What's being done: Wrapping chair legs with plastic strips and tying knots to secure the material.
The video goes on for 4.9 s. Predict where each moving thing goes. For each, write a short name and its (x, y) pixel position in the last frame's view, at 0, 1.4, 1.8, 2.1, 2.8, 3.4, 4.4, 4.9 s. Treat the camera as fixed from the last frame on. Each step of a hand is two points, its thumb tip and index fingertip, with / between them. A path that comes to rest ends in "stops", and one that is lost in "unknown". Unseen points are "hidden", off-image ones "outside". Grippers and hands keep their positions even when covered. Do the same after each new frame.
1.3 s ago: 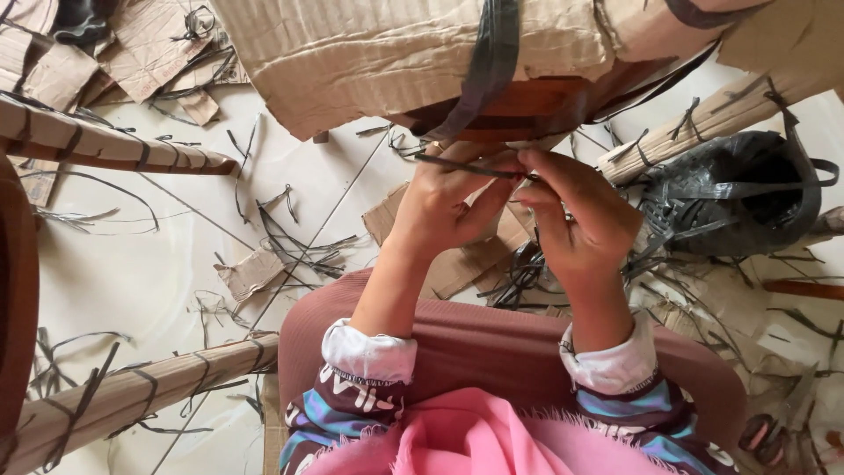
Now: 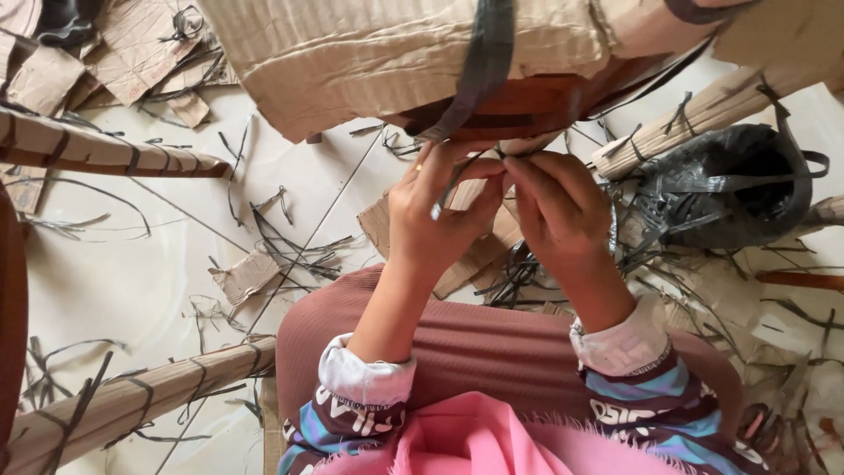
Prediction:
black plastic strip: (498, 154) (510, 157) (521, 157) stops
black plastic strip: hidden hidden hidden hidden (538, 234) (527, 208) (546, 166) (471, 170)
left hand: (497, 167)/(496, 163) (479, 160)/(442, 157) (485, 270)/(485, 249) (487, 275)/(479, 250) (502, 266)/(501, 236) (522, 230)/(530, 234) (468, 148)/(468, 148) (442, 177)/(444, 173)
right hand: (515, 167)/(505, 155) (564, 162)/(565, 169) (603, 232)/(594, 226) (554, 228)/(547, 227) (532, 222)/(533, 219) (530, 251)/(521, 226) (545, 166)/(538, 167) (524, 172)/(521, 175)

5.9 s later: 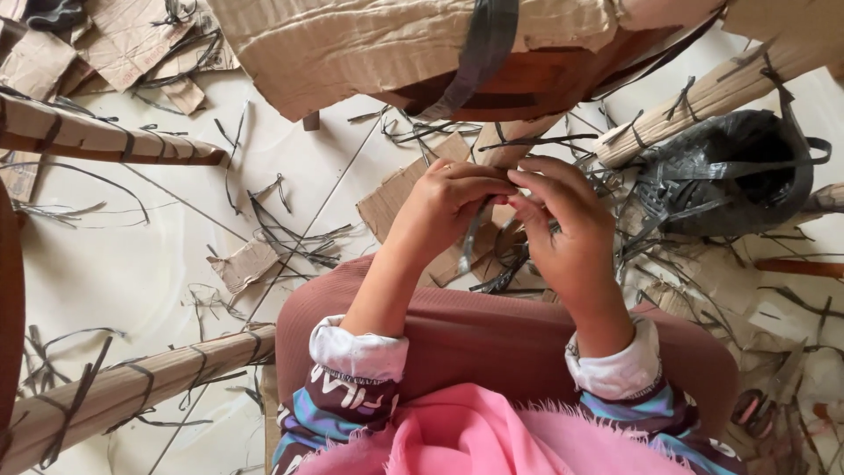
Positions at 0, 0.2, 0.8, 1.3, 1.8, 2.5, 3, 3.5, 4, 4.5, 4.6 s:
black plastic strip: (491, 202) (458, 210) (484, 185) (487, 189) (478, 185) (493, 162) (487, 160) (495, 169) (495, 165) (483, 162) (484, 161)
left hand: (503, 197)/(511, 195) (490, 197)/(502, 198) (479, 165)/(492, 163) (482, 183)/(485, 185) (438, 142)/(460, 154) (413, 116)/(435, 124) (434, 129)/(448, 137) (491, 157)/(491, 161) (494, 170)/(497, 172) (478, 156)/(474, 165) (478, 161)/(473, 169)
right hand: (512, 191)/(508, 169) (503, 190)/(501, 181) (497, 196)/(487, 194) (491, 201)/(496, 193) (476, 207)/(487, 208) (532, 183)/(535, 205) (515, 208)/(521, 225) (508, 214)/(517, 231) (497, 177)/(496, 176) stops

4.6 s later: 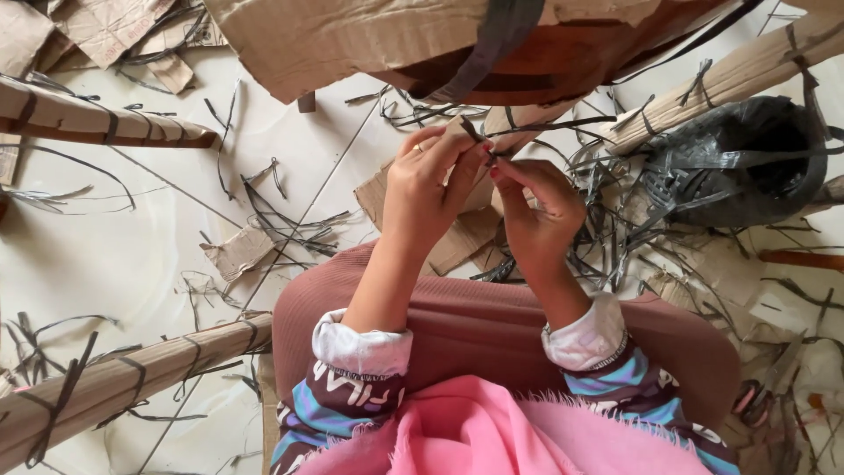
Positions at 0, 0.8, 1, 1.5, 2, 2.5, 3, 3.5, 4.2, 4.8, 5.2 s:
black plastic strip: hidden hidden hidden hidden hidden (543, 213) (540, 140) (517, 141) (446, 157) (485, 195) (477, 200)
left hand: (482, 149)/(476, 157) (485, 216)/(482, 120) (480, 187)/(456, 104) (481, 170)/(457, 122) (462, 159)/(448, 137) (454, 221)/(447, 203) (451, 156)/(453, 145) (461, 143)/(461, 107) (409, 172)/(413, 165) (475, 198)/(485, 197) (475, 200)/(484, 202)
right hand: (495, 165)/(496, 161) (505, 164)/(492, 166) (503, 165)/(488, 175) (501, 164)/(505, 171) (543, 172)/(548, 170) (543, 202)/(535, 205) (561, 149)/(550, 141) (532, 142)/(548, 114) (508, 158)/(512, 158) (487, 222)/(486, 215) (490, 203)/(480, 197)

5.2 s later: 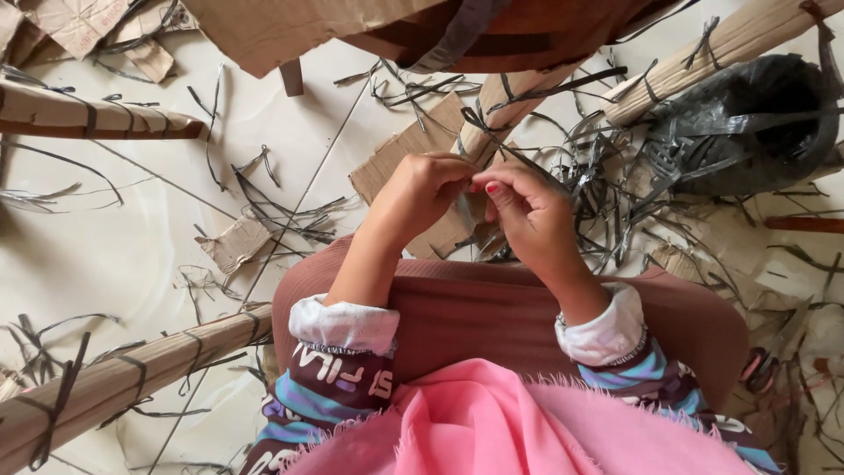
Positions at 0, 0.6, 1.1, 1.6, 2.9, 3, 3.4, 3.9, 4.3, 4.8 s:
black plastic strip: (472, 182) (467, 160) (468, 173) (459, 169) (479, 155) (480, 153) (477, 159) stops
left hand: (470, 182)/(479, 184) (468, 163)/(475, 157) (447, 163)/(447, 154) (441, 163)/(456, 169) (471, 162)/(465, 162) (469, 163)/(468, 163) (476, 165)/(475, 164) (475, 171)/(472, 165) (470, 176)/(467, 167) (467, 171)/(467, 160)
right hand: (486, 185)/(475, 178) (477, 175)/(466, 175) (481, 182)/(469, 183) (466, 181)/(464, 174) (503, 157)/(509, 162) (495, 171)/(501, 171) (467, 183)/(470, 181) (484, 167)/(483, 166) (475, 164)/(481, 159) (475, 165)/(483, 157)

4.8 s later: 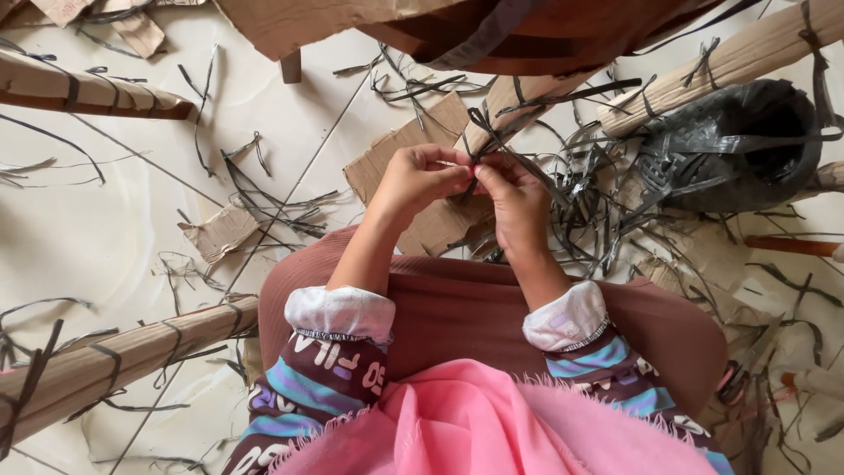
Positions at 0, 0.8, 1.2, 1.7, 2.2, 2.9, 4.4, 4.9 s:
black plastic strip: hidden hidden hidden hidden (551, 183) (576, 146) (516, 159) (504, 147)
left hand: (467, 174)/(468, 163) (474, 179)/(471, 161) (468, 175)/(469, 173) (452, 140)/(457, 138) (454, 220)/(448, 219) (441, 186)/(429, 175) (435, 146)/(442, 121) (412, 157)/(457, 101)
right hand: (475, 168)/(484, 161) (475, 176)/(471, 165) (471, 179)/(473, 168) (492, 184)/(499, 179) (520, 213)/(525, 204) (575, 146)/(577, 156) (516, 163)/(522, 163) (527, 144)/(509, 140)

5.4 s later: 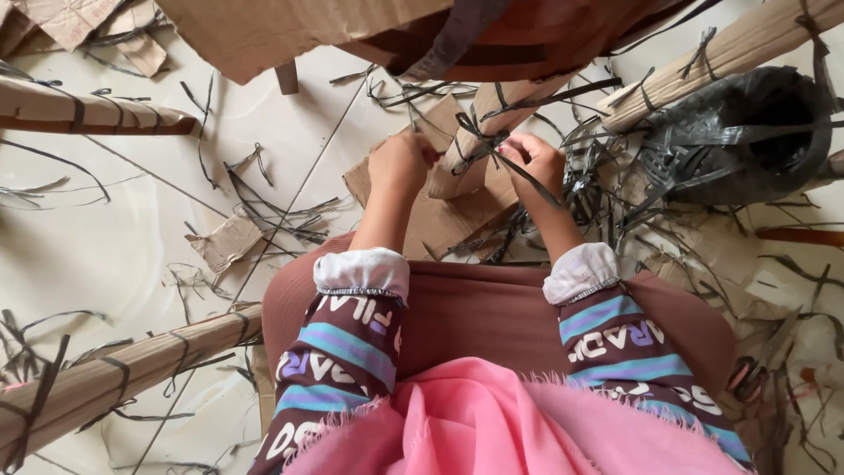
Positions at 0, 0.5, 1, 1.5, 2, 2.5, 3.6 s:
black plastic strip: (442, 154) (460, 194) (478, 189) (476, 189) (472, 189) (466, 186) (458, 170)
left hand: (425, 157)/(434, 163) (463, 192)/(460, 192) (474, 181)/(474, 182) (476, 185)/(473, 178) (472, 189)/(470, 180) (470, 197)/(463, 186) (426, 162)/(435, 173)
right hand: (502, 146)/(504, 144) (491, 190)/(490, 186) (485, 200)/(480, 199) (472, 196)/(463, 201) (482, 181)/(496, 172) (468, 178)/(478, 180) (497, 166)/(499, 179)

